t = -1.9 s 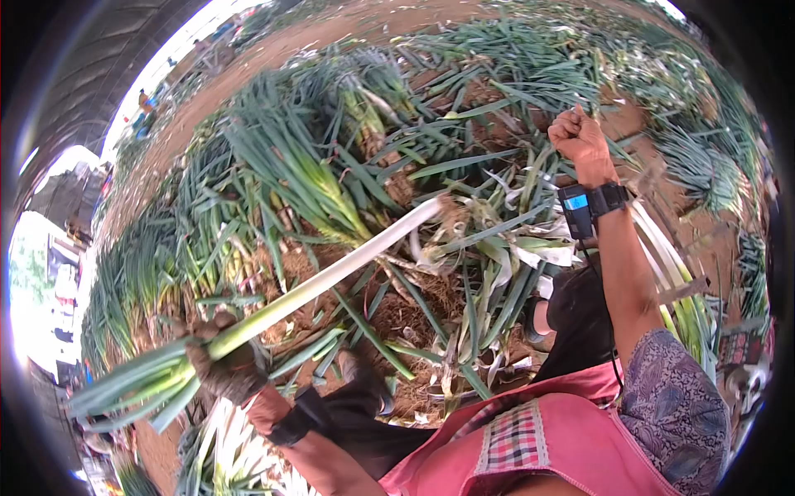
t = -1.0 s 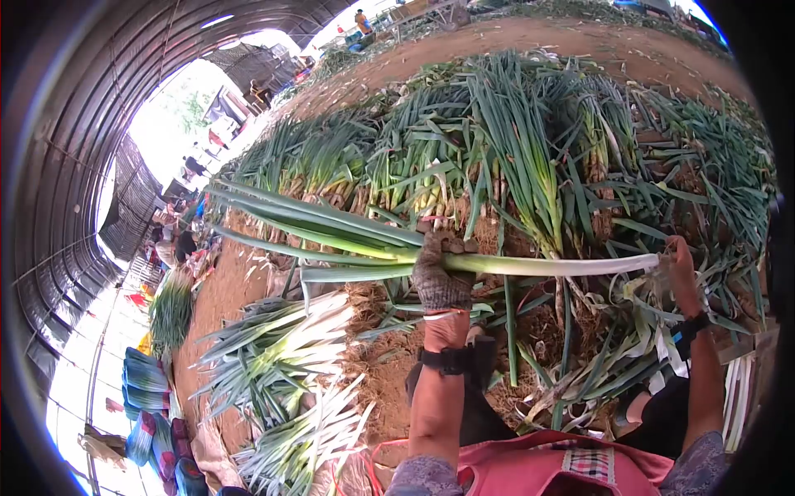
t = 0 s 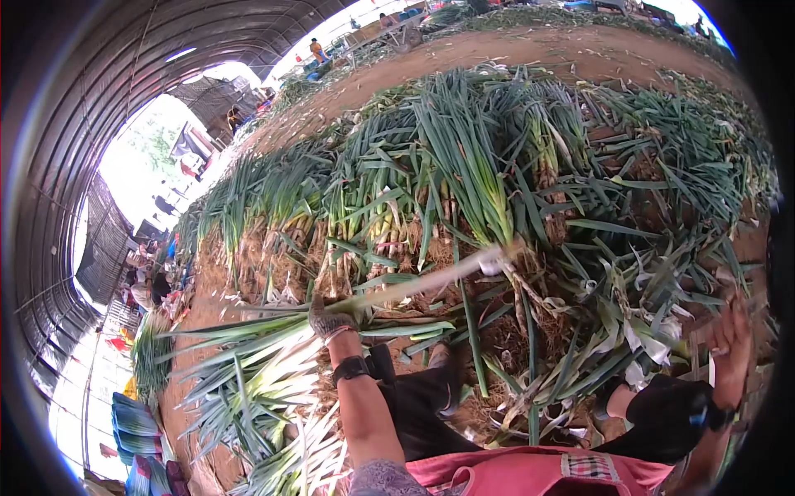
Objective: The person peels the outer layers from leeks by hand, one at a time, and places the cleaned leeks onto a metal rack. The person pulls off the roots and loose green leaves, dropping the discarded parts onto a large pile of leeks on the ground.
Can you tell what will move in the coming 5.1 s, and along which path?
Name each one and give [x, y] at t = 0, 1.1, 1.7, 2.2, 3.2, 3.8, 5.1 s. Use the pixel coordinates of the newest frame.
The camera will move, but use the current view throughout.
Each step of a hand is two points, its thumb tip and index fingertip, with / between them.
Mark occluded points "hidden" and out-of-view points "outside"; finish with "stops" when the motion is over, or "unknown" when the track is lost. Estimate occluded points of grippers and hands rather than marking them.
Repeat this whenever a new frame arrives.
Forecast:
thick leek with full green leaves: [354, 304] [439, 262] [417, 268] [383, 276] [458, 255] [501, 275] [506, 284]
left hand: [313, 295]/[323, 299] [385, 244]/[394, 232] [356, 263]/[361, 246] [338, 266]/[338, 248] [405, 256]/[401, 224] [509, 261]/[505, 233] [439, 260]/[468, 218]
right hand: [737, 311]/[731, 297] [529, 300]/[536, 289] [571, 264]/[571, 268] [591, 251]/[591, 257] [551, 264]/[552, 247] [503, 305]/[515, 264] [509, 317]/[525, 297]

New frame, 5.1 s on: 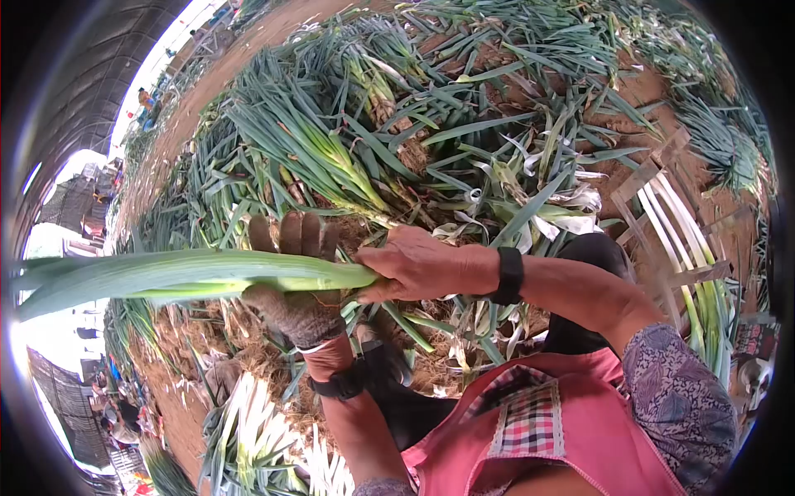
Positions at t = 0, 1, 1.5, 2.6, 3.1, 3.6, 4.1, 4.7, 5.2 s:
thick leek with full green leaves: [342, 275] [347, 256] [299, 267] [264, 290] [323, 220] [601, 51] hidden [703, 250] [703, 250]
left hand: [241, 304]/[261, 227] [314, 250]/[314, 212] [245, 281]/[235, 252] [207, 324]/[214, 308] [273, 261]/[276, 236] [313, 240]/[342, 229] [392, 213]/[401, 213] [367, 265]/[367, 268] [418, 272]/[418, 271]
right hand: [371, 304]/[381, 270] [367, 237]/[376, 226] [454, 107]/[446, 90] [604, 84]/[577, 89] [401, 281]/[378, 238] [653, 32]/outside unknown

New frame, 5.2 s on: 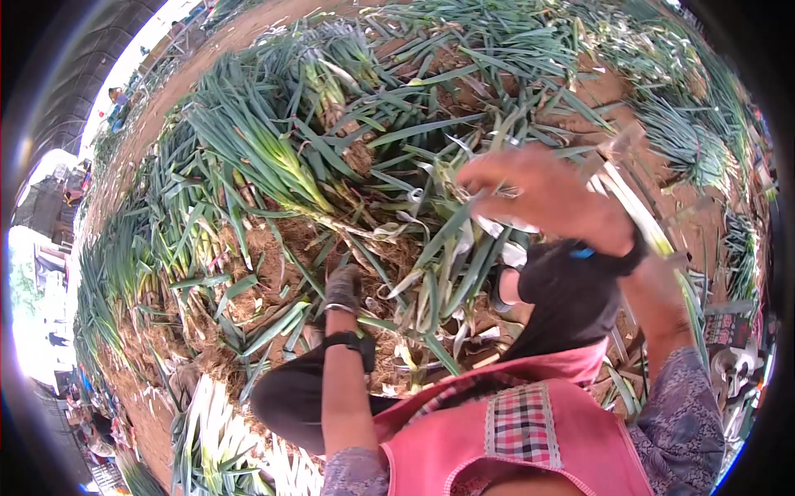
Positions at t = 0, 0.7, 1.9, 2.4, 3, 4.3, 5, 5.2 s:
slender leek with few leaves: hidden [311, 213] [297, 126] [267, 230] [266, 247] [215, 280] [257, 282] [244, 283]
left hand: [357, 270]/[356, 269] [374, 231]/[369, 234] [391, 311]/[375, 305] [228, 224]/[231, 207] [248, 236]/[254, 224] [166, 281]/[188, 273] [199, 265]/[232, 261] [194, 269]/[218, 266]
right hand: [487, 208]/[476, 184] [402, 260]/[394, 240] [324, 152]/[311, 153] [328, 265]/[321, 246] [290, 261]/[290, 245] [313, 250]/[309, 242] [308, 283]/[320, 271] [308, 257]/[315, 251]

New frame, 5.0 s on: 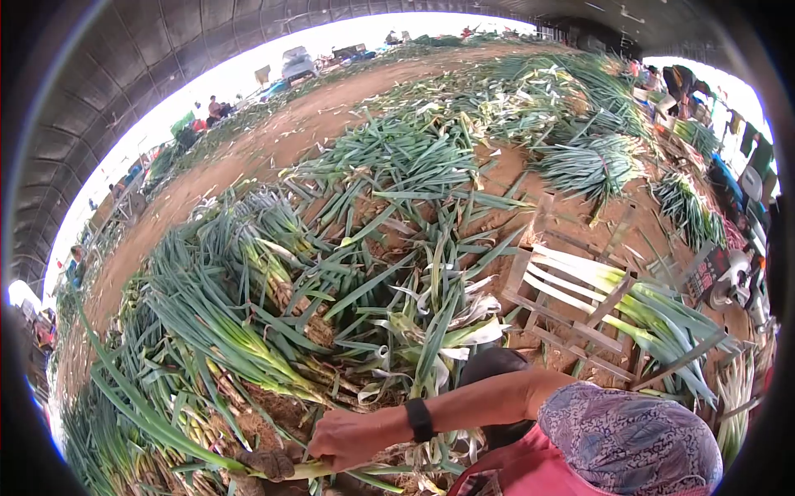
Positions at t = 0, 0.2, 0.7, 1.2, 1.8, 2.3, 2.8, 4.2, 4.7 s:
slender leek with few leaves: [286, 471] [275, 474] outside outside [266, 444] [247, 470] [266, 454] [276, 447] [239, 473]
long pale strip of leek skin: hidden hidden [391, 301] [386, 318] [376, 354] stops
left hand: [233, 466]/[259, 459] [225, 469]/[246, 464] outside outside [257, 447]/[263, 428] [227, 469]/[225, 447] [233, 456]/[231, 440] [266, 447]/[270, 433] [202, 479]/[209, 469]
right hand: [327, 461]/[334, 449] [319, 441]/[322, 434] [416, 270]/[422, 274] [328, 305]/[330, 304] [301, 459]/[286, 439] [304, 376]/[290, 368] [311, 444]/[293, 431] [307, 448]/[297, 442] [356, 308]/[353, 289]

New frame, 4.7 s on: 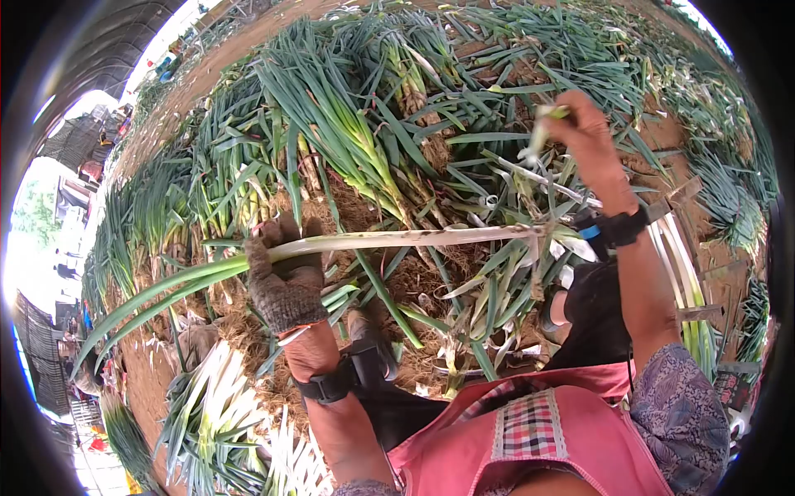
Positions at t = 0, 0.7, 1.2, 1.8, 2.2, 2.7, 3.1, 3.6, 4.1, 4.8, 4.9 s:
slender leek with few leaves: [298, 248] [354, 228] [364, 241] [268, 270] [309, 251] [319, 246] [317, 249] [264, 270] [292, 253] [296, 258] [299, 258]
left hand: [245, 242]/[261, 232] [333, 222]/[348, 215] [332, 243]/[340, 228] [201, 272]/[221, 276] [239, 254]/[258, 246] [264, 246]/[275, 238] [261, 244]/[277, 227] [208, 274]/[228, 263] [221, 259]/[248, 257] stops
right hand: [543, 127]/[549, 109] [426, 239]/[436, 235] [423, 231]/[431, 237] [582, 115]/[576, 119] [432, 224]/[436, 206] [416, 235]/[419, 216] [419, 239]/[422, 225] [538, 129]/[541, 119] [443, 216]/[443, 206] [436, 237]/[432, 231] [436, 240]/[436, 233]

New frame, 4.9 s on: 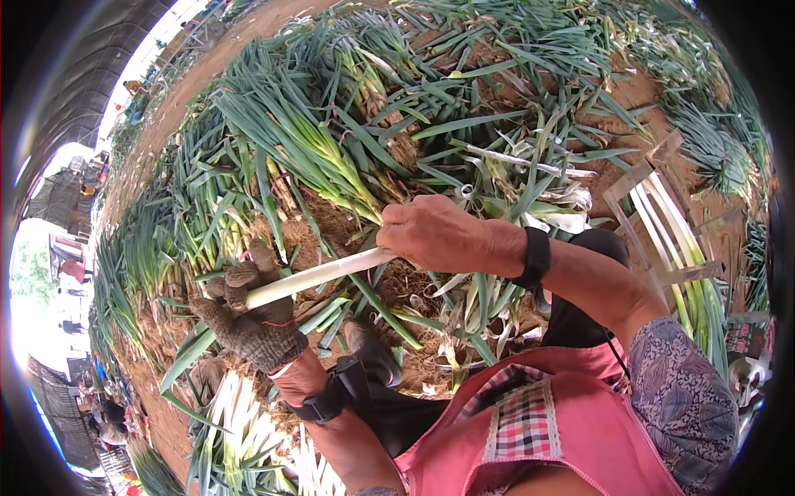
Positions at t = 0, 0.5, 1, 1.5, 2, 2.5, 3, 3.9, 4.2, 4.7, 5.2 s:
slender leek with few leaves: [263, 295] [255, 301] [241, 306] [238, 304] [216, 325] [224, 299] [235, 298] [249, 310] [272, 292] [271, 295] [251, 309]
left hand: [192, 304]/[216, 301] [188, 314]/[207, 307] [179, 325]/[203, 324] [185, 324]/[201, 300] [197, 335]/[209, 294] [209, 287]/[231, 273] [222, 282]/[243, 273] [195, 297]/[213, 286] [217, 280]/[237, 264] [216, 281]/[234, 264] [202, 300]/[215, 290]
right hand: [398, 251]/[397, 244] [399, 212]/[403, 216] [458, 139]/[456, 127] [386, 239]/[374, 229] [393, 322]/[384, 297] [402, 324]/[402, 297] [402, 317]/[405, 288] [469, 168]/[466, 158] [387, 290]/[384, 265] [372, 294]/[379, 279] [432, 194]/[440, 178]

